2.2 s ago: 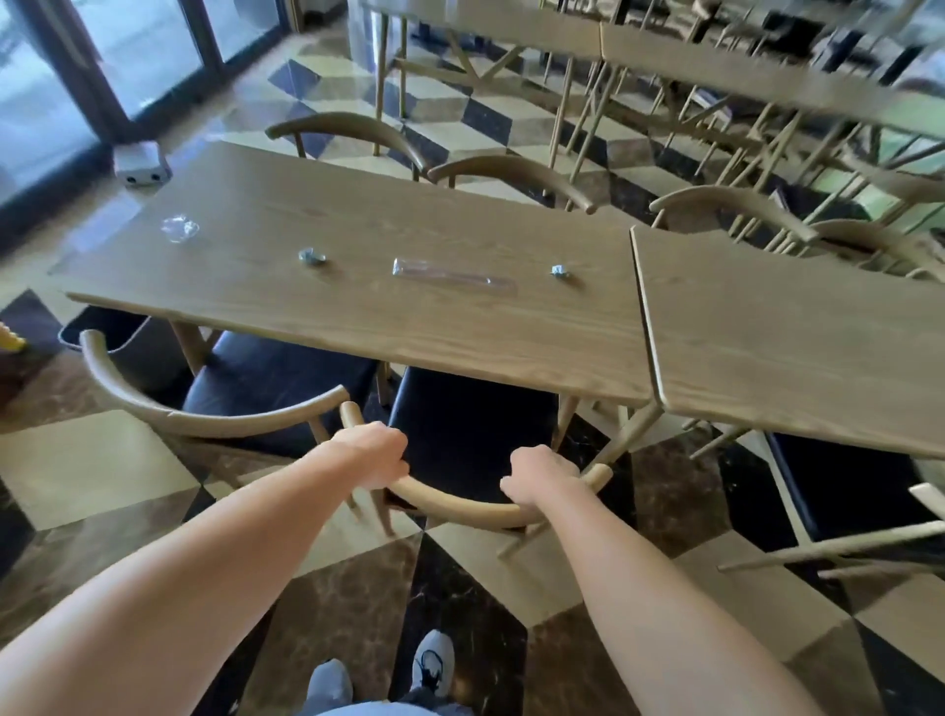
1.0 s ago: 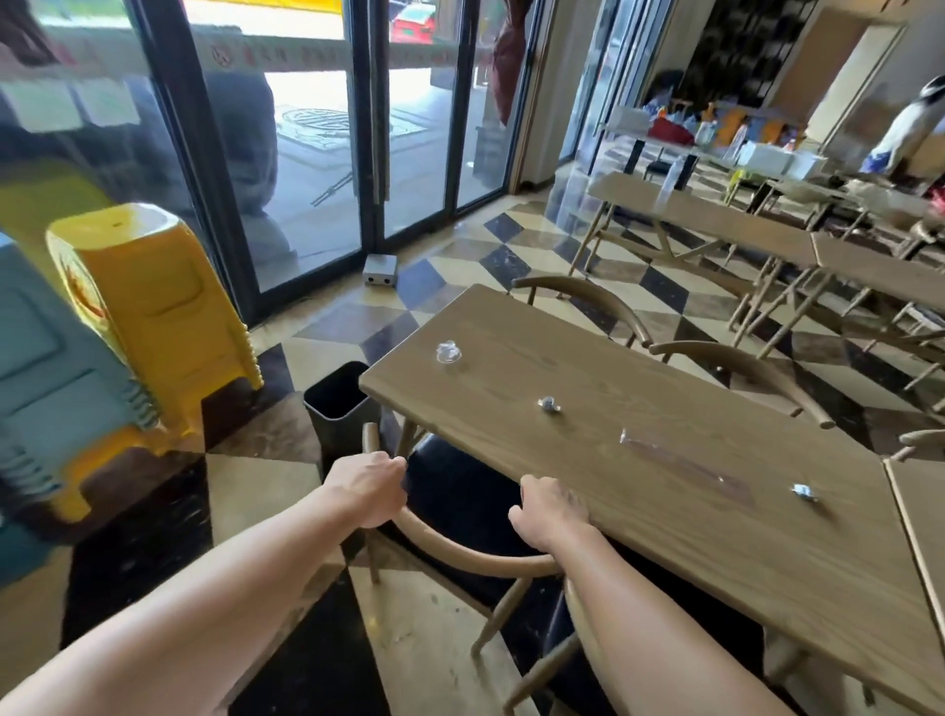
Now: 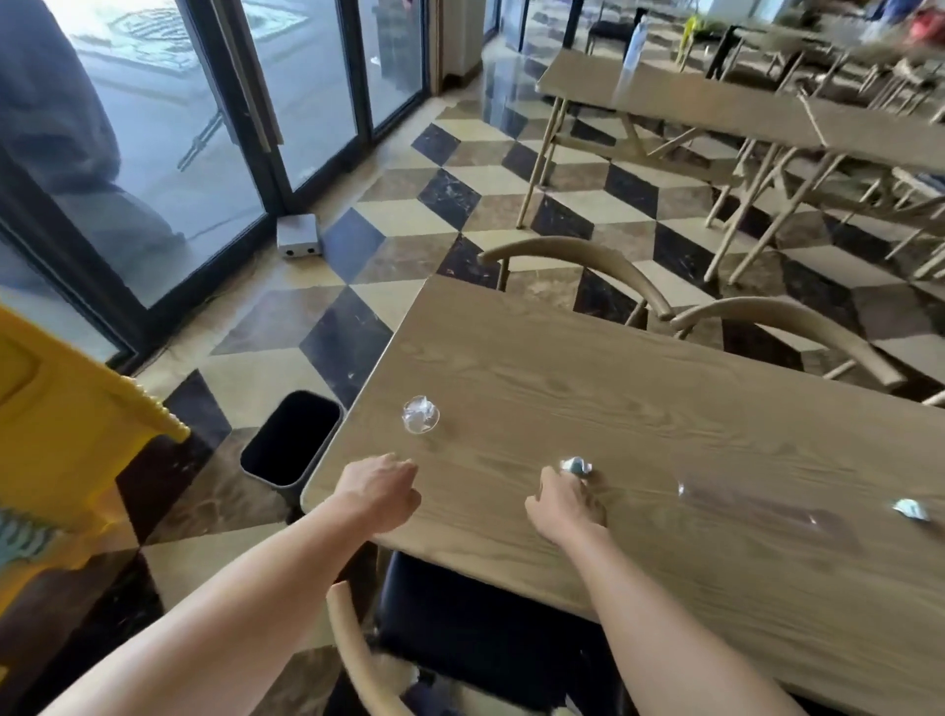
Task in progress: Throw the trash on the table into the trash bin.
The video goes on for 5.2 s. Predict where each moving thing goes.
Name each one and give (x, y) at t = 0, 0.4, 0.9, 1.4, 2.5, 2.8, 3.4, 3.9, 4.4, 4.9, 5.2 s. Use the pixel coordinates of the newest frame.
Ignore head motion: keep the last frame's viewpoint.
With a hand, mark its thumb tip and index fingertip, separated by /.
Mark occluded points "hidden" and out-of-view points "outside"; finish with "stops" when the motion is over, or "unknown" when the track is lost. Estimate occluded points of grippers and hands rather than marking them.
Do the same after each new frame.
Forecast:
small clear plastic cup with tissue: (421, 415) (421, 415) (428, 420) (409, 461) (174, 363) (200, 357) hidden hidden hidden hidden hidden
crumpled paper ball: (576, 466) (576, 466) (571, 469) (489, 485) (222, 364) (230, 348) (216, 363) hidden hidden hidden hidden
left hand: (416, 481)/(404, 480) (438, 440)/(436, 416) (432, 441)/(443, 415) (413, 468)/(427, 439) (176, 361)/(187, 342) (202, 361)/(212, 336) (190, 354)/(200, 340) (235, 327)/(246, 312) (372, 433)/(394, 405) outside outside
right hand: (538, 491)/(542, 489) (566, 471)/(572, 459) (554, 485)/(552, 470) (499, 486)/(490, 475) (220, 357)/(223, 356) (223, 343)/(231, 341) (248, 337)/(246, 331) (271, 338)/(277, 327) (412, 486)/(435, 474) outside outside

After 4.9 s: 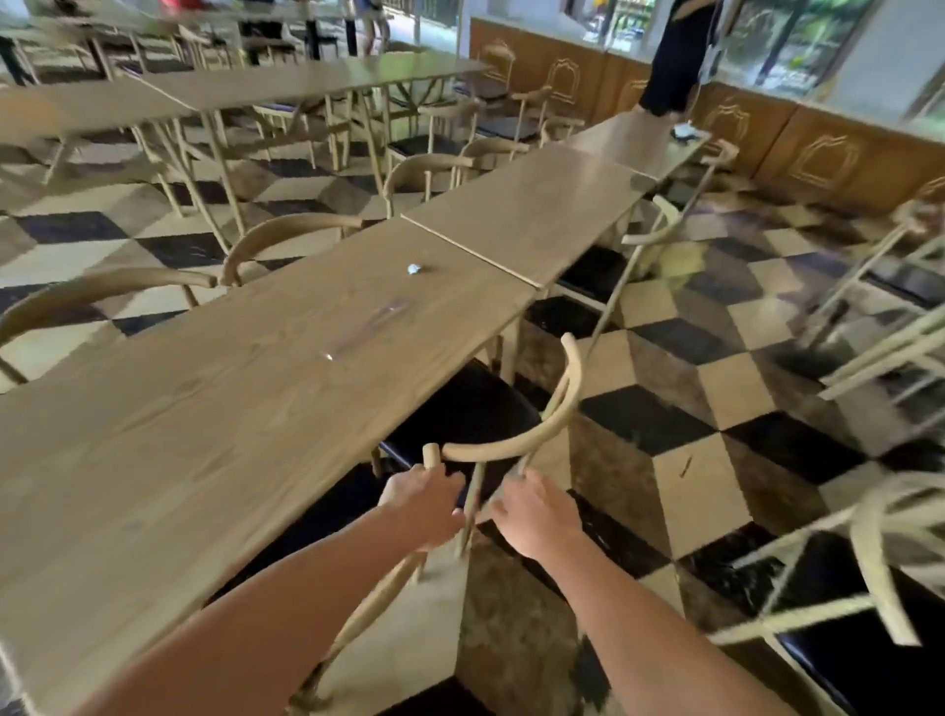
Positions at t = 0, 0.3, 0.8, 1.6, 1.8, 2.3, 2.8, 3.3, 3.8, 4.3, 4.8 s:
long clear plastic package: (365, 331) (365, 331) (365, 331) (365, 331) (367, 328) (379, 386) (294, 585) outside outside outside outside
crumpled paper ball: (413, 269) (413, 269) (413, 269) (413, 269) (409, 271) (422, 327) hidden hidden hidden hidden hidden
left hand: (461, 503)/(453, 488) (502, 473)/(495, 466) (441, 355)/(433, 353) (397, 311)/(378, 297) (384, 327)/(363, 309) (385, 375)/(369, 365) (299, 583)/(273, 566) outside outside outside outside
right hand: (490, 492)/(504, 488) (546, 473)/(557, 471) (491, 344)/(499, 345) (426, 268)/(424, 263) (414, 276)/(402, 265) (427, 323)/(421, 321) (365, 460)/(353, 467) outside outside outside outside

